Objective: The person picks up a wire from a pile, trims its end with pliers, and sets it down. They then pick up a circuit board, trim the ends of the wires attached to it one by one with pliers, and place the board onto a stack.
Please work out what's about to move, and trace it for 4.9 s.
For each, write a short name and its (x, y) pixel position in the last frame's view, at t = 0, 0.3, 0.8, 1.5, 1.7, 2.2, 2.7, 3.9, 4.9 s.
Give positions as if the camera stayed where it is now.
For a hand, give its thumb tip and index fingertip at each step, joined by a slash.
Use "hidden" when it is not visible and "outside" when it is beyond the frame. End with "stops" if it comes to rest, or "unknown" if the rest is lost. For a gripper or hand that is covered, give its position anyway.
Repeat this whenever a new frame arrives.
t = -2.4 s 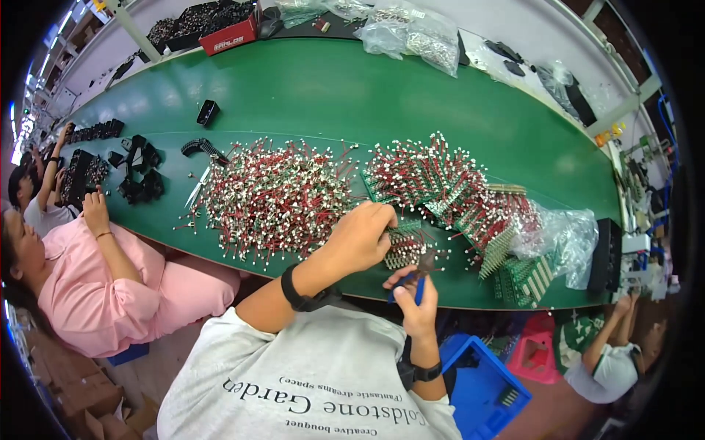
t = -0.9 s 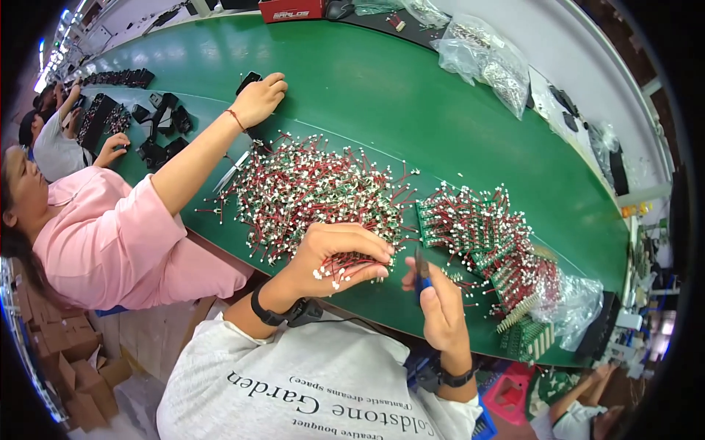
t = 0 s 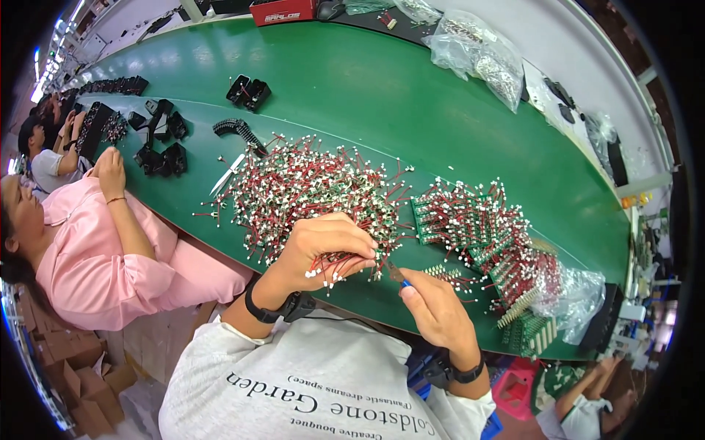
blue-handled pliers: (401, 279) (397, 279) (387, 281) (388, 268) (390, 270) (383, 273) (398, 233) (388, 278) (394, 263)
circuit board strip with red wires and white connectors: (344, 262) (341, 262) (317, 244) (324, 252) (328, 254) (319, 246) (295, 230) (331, 244) (336, 246)
left hand: (368, 263)/(372, 252) (369, 262)/(372, 251) (345, 256)/(344, 244) (356, 254)/(357, 242) (359, 256)/(361, 244) (350, 254)/(352, 244) (327, 235)/(324, 220) (364, 260)/(360, 249) (365, 246)/(367, 235)
right hand: (409, 288)/(402, 273) (404, 286)/(394, 280) (397, 278)/(375, 285) (396, 278)/(389, 258) (399, 279)/(392, 261) (390, 276)/(374, 278) (403, 243)/(407, 221) (397, 275)/(375, 280) (400, 272)/(393, 251)

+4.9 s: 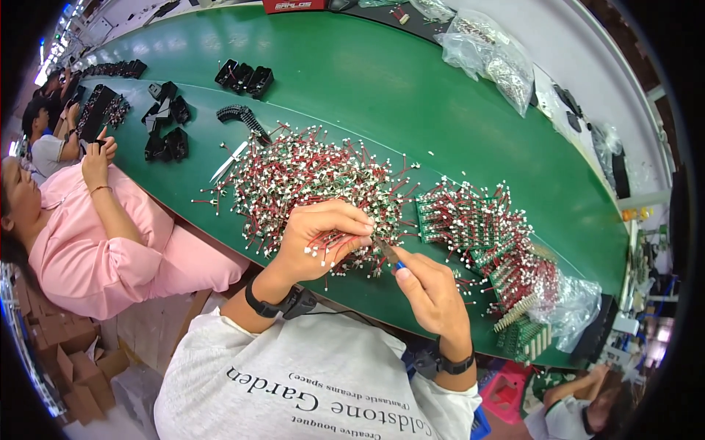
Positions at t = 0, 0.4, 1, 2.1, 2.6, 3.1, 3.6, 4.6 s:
blue-handled pliers: (395, 261) (392, 267) (396, 235) (395, 255) (389, 257) (385, 266) (405, 240) (391, 268)
circuit board strip with red wires and white connectors: (338, 241) (331, 239) (303, 212) (320, 213) (336, 234) (339, 227) (320, 220) (345, 228)
left hand: (368, 242)/(370, 231) (366, 247)/(367, 235) (333, 218)/(333, 204) (348, 222)/(349, 212) (361, 236)/(358, 224) (363, 240)/(361, 228) (340, 222)/(338, 206) (366, 240)/(365, 227)
right hand: (402, 270)/(395, 249) (399, 270)/(381, 262) (396, 246)/(381, 237) (402, 256)/(386, 247) (398, 264)/(390, 243) (397, 264)/(371, 265) (407, 251)/(407, 228) (402, 268)/(377, 267)

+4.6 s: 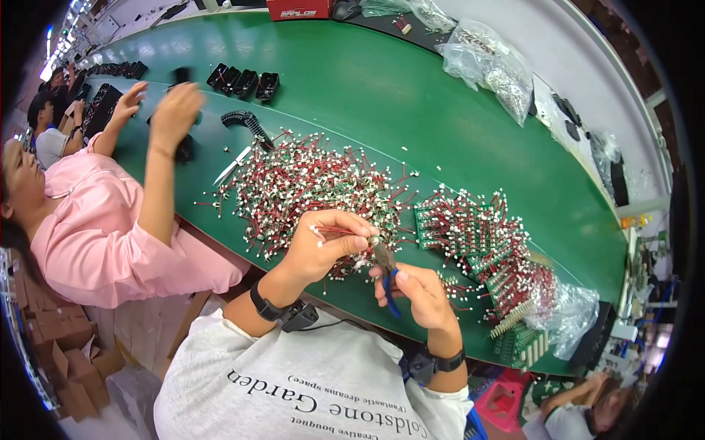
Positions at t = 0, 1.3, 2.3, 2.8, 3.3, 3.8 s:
blue-handled pliers: (388, 273) (388, 273) (385, 259) (385, 271) (398, 243) (468, 281)
circuit board strip with red wires and white connectors: (344, 232) (340, 231) (339, 240) (343, 237) (317, 191) hidden
left hand: (364, 244)/(363, 232) (360, 241)/(358, 231) (352, 234)/(355, 230) (364, 251)/(359, 241) (335, 209)/(332, 197) (387, 273)/(394, 242)
right hand: (399, 272)/(375, 272) (401, 269)/(375, 268) (389, 268)/(387, 250) (396, 271)/(372, 273) (401, 243)/(386, 237) (471, 291)/(468, 264)

